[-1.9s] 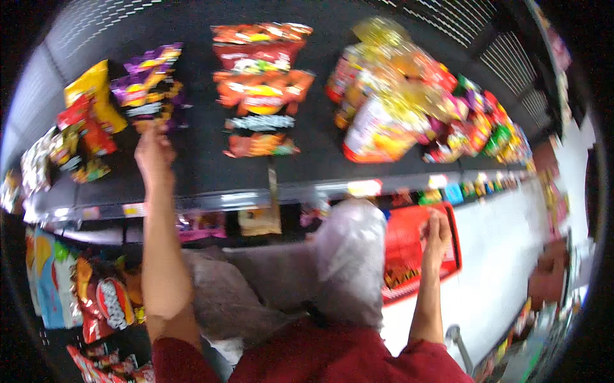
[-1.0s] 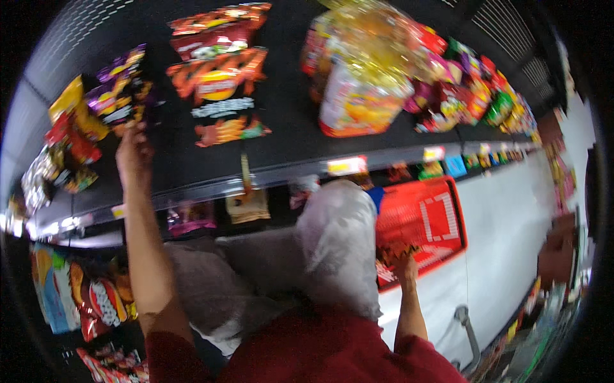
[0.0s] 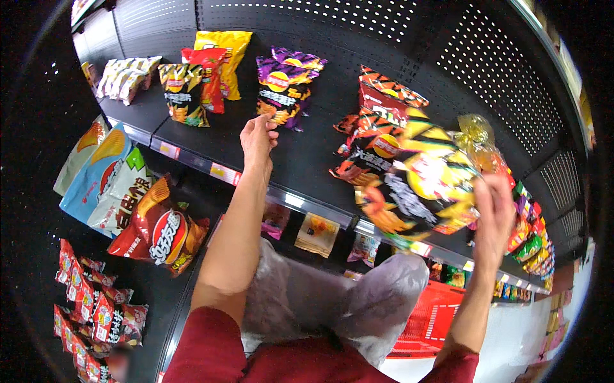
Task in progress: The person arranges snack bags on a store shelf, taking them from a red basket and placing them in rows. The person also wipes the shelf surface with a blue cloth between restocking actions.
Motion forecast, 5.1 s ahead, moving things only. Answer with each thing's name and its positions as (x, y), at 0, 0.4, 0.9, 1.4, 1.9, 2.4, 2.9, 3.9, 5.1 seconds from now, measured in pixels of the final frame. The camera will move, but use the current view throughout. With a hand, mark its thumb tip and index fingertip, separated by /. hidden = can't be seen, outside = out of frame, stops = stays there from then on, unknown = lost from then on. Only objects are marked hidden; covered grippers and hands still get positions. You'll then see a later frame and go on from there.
yellow and black Lay's chip bag: (420, 179) (285, 114) (275, 111) (277, 111) (275, 111) (271, 107) stops
orange and black Lay's chip bag: (367, 153) (367, 153) (367, 153) (367, 153) (367, 153) (367, 153) (374, 158) (422, 330) (428, 326)
left hand: (265, 114)/(269, 117) (237, 121)/(236, 118) (256, 129)/(244, 124) (261, 128)/(252, 124) (261, 127)/(250, 126) (259, 112)/(260, 107) (308, 123)/(316, 124) (307, 121)/(311, 121) (306, 126)/(308, 124)
right hand: (480, 185)/(479, 187) (322, 92)/(323, 93) (302, 87)/(306, 83) (296, 145)/(301, 135) (296, 147)/(299, 138) (368, 148)/(367, 134) (394, 132)/(395, 132) (439, 329)/(439, 331) (446, 328)/(445, 329)

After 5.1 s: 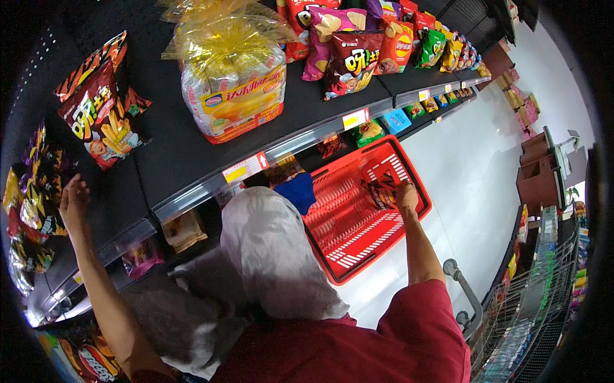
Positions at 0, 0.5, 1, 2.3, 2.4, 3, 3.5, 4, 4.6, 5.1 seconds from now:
orange and black Lay's chip bag: (382, 192) (386, 189) (389, 181) (389, 181) (389, 181) (389, 181) (389, 181) hidden hidden hidden
dark red Orion potato snack bag: (103, 117) (103, 117) (103, 117) (179, 123) (286, 146) (376, 196) (374, 199) (288, 255) stops
orange and black Lay's chip bag: (91, 67) (91, 67) (91, 67) (91, 67) (91, 67) (91, 67) (91, 67) (91, 67) (94, 99) (80, 121)
left hand: (73, 182)/(77, 175) (79, 180)/(84, 172) (88, 176)/(96, 172) (90, 180)/(102, 171) (90, 180)/(101, 170) (93, 179)/(105, 169) (94, 178)/(104, 169) (95, 170)/(107, 164) (98, 166)/(112, 157) (94, 170)/(108, 159)
right hand: (400, 186)/(401, 186) (405, 187)/(407, 181) (195, 142)/(179, 125) (245, 11)/(260, 18) (359, 59)/(359, 67) (395, 192)/(397, 191) (400, 191)/(402, 185) (246, 145)/(233, 128) (97, 66)/(88, 56) (81, 77)/(87, 71)

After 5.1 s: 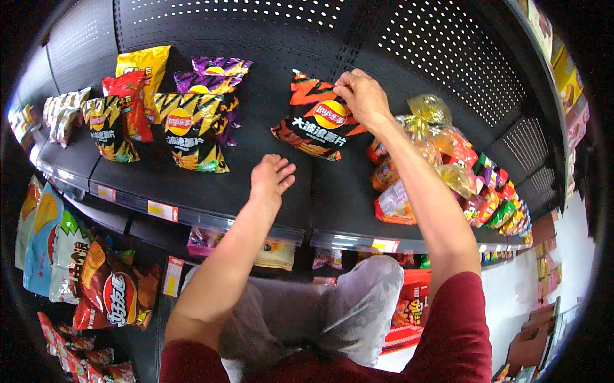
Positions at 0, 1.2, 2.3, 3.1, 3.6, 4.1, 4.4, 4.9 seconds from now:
orange and black Lay's chip bag: (321, 120) (417, 307) (410, 307) stops
blue cloth: (387, 275) (387, 275) (387, 275) (387, 275) (387, 275) (371, 277) (378, 279) (369, 234)
left hand: (271, 154)/(281, 156) (256, 154)/(268, 155) (274, 156)/(283, 153) (250, 143)/(263, 138) (244, 147)/(259, 140) (249, 153)/(263, 148) (261, 152)/(270, 148) (265, 150)/(277, 146)
right hand: (339, 89)/(342, 89) (431, 307)/(431, 307) (425, 261)/(426, 254) (327, 295)/(324, 288) (422, 292)/(419, 288) (384, 278)/(382, 278) (391, 279)/(389, 278) (367, 241)/(374, 233)

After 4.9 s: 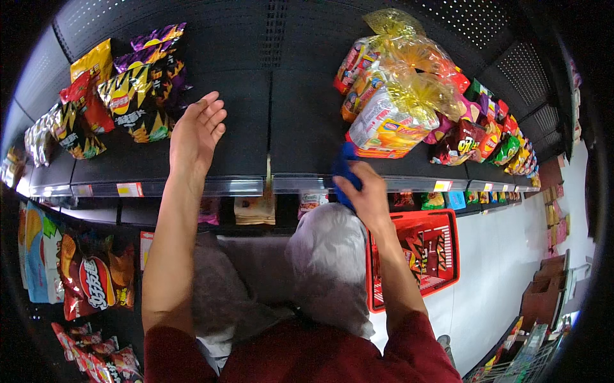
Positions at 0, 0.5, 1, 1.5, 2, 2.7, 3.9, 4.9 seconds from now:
blue cloth: (345, 174) (292, 177) (307, 178) (376, 182) (425, 181) (457, 181) (402, 178) (334, 150)
left hand: (201, 102)/(216, 95) (195, 99)/(209, 91) (207, 101)/(220, 95) (219, 102)/(233, 97) (226, 103)/(237, 99) (220, 105)/(231, 102) (205, 104)/(218, 98) (193, 100)/(207, 94)
right hand: (340, 182)/(349, 172) (289, 183)/(291, 164) (314, 185)/(307, 170) (380, 190)/(378, 176) (429, 188)/(429, 178) (461, 187)/(461, 175) (399, 187)/(399, 174) (363, 148)/(358, 137)

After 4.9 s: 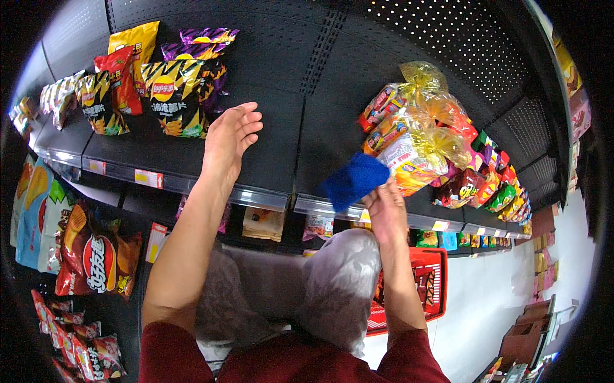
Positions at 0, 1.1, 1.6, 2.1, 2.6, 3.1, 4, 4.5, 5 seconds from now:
blue cloth: (354, 181) (327, 161) (328, 116) (300, 136) (293, 165) (250, 181) (164, 168) (263, 172) (257, 103)
left hand: (242, 107)/(254, 105) (246, 111)/(260, 112) (314, 163)/(328, 171) (356, 215)/(362, 225) (362, 261)/(361, 265) (368, 293)/(365, 289) (349, 302)/(358, 293) (356, 303)/(353, 298) (346, 289)/(353, 281)
right hand: (381, 182)/(378, 173) (313, 176)/(317, 162) (317, 120)/(319, 107) (293, 152)/(285, 138) (292, 176)/(288, 168) (253, 206)/(248, 204) (167, 183)/(156, 174) (260, 180)/(252, 160) (249, 109)/(251, 95)

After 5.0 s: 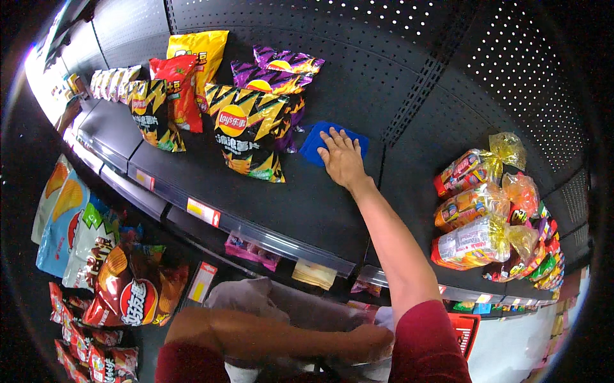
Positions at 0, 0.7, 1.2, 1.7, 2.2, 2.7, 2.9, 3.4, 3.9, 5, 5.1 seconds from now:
blue cloth: (333, 146) (355, 204) (454, 122) (419, 151) (435, 33) (380, 113) (408, 36) (333, 109) (359, 136) (370, 75) (360, 109)
left hand: (383, 353)/(391, 345) (385, 347)/(381, 345) (383, 349)/(378, 349) (387, 355)/(381, 354) (384, 348)/(378, 350) (389, 343)/(386, 342) (388, 343)/(384, 344) (391, 339)/(390, 339) (392, 335)/(386, 333) stops
right hand: (323, 151)/(327, 134) (350, 219)/(351, 203) (464, 119)/(467, 111) (418, 153)/(425, 146) (434, 40)/(440, 32) (390, 114)/(394, 108) (415, 38)/(418, 29) (331, 113)/(330, 105) (362, 142)/(363, 133) (384, 85)/(384, 74) (370, 112)/(370, 103)

